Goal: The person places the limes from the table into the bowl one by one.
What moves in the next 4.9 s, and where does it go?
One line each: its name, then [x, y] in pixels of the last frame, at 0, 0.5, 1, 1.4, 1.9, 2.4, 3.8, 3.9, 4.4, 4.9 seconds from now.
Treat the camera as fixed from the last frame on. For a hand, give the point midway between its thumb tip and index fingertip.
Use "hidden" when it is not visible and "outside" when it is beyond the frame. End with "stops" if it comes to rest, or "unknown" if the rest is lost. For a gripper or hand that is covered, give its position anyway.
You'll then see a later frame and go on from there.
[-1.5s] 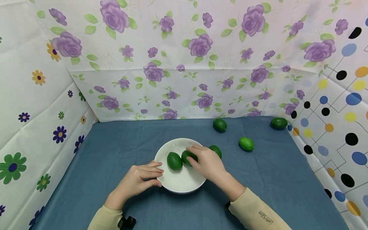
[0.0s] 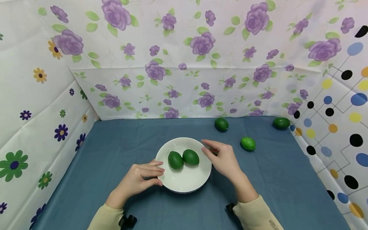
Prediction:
dark green lime: [214, 151] [214, 151] [214, 151] [217, 153] [216, 153] [217, 153] [219, 148] [219, 147] [214, 147] [201, 159]
right hand: [199, 144] [214, 141] [212, 146] [211, 148] [211, 148] [211, 148] [213, 144] [213, 143] [208, 145] [194, 156]

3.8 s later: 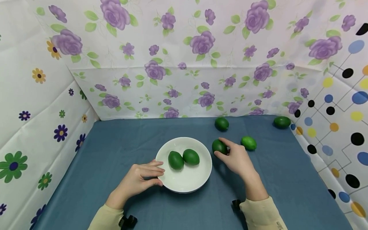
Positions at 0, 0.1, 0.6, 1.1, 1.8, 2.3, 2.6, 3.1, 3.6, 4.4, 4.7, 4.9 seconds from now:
dark green lime: [220, 148] [220, 146] [215, 147] [202, 158] [195, 164] [195, 168] stops
right hand: [214, 144] [213, 143] [208, 144] [194, 156] [190, 165] [191, 168] [191, 168] stops

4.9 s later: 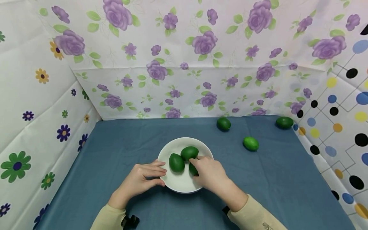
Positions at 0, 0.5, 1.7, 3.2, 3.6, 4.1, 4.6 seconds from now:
right hand: [190, 167] [190, 168] [192, 161] [267, 123] [273, 121] [277, 121] [280, 126]

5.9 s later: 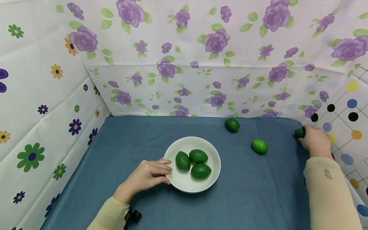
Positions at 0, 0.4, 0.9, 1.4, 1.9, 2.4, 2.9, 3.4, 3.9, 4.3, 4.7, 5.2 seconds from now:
dark green lime: [301, 133] [304, 133] [304, 129] [297, 129] [274, 128] [250, 133] [232, 142] [212, 158] [203, 165] [197, 172] [191, 176] [187, 181]
right hand: [296, 131] [298, 130] [298, 127] [293, 124] [270, 124] [244, 131] [227, 141] [206, 157] [197, 164] [190, 171] [184, 174] [180, 177]

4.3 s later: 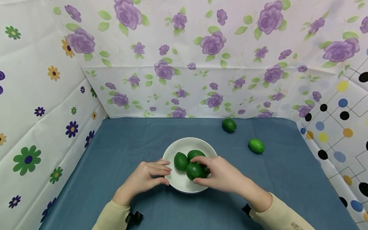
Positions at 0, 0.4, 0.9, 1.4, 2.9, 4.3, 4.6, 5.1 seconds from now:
dark green lime: [196, 172] [190, 176] [186, 181] stops
right hand: [189, 171] [183, 175] [179, 178] [177, 179] [205, 157] [219, 146] [221, 143] [221, 140]

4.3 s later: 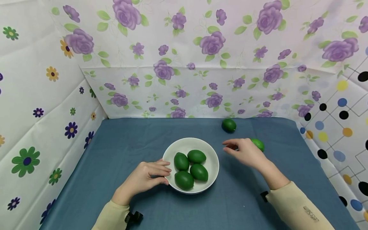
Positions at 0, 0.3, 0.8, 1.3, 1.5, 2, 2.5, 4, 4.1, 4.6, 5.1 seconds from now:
right hand: [219, 146] [221, 144] [221, 140] [221, 142] [222, 142] [222, 137] [224, 128] [223, 122] stops

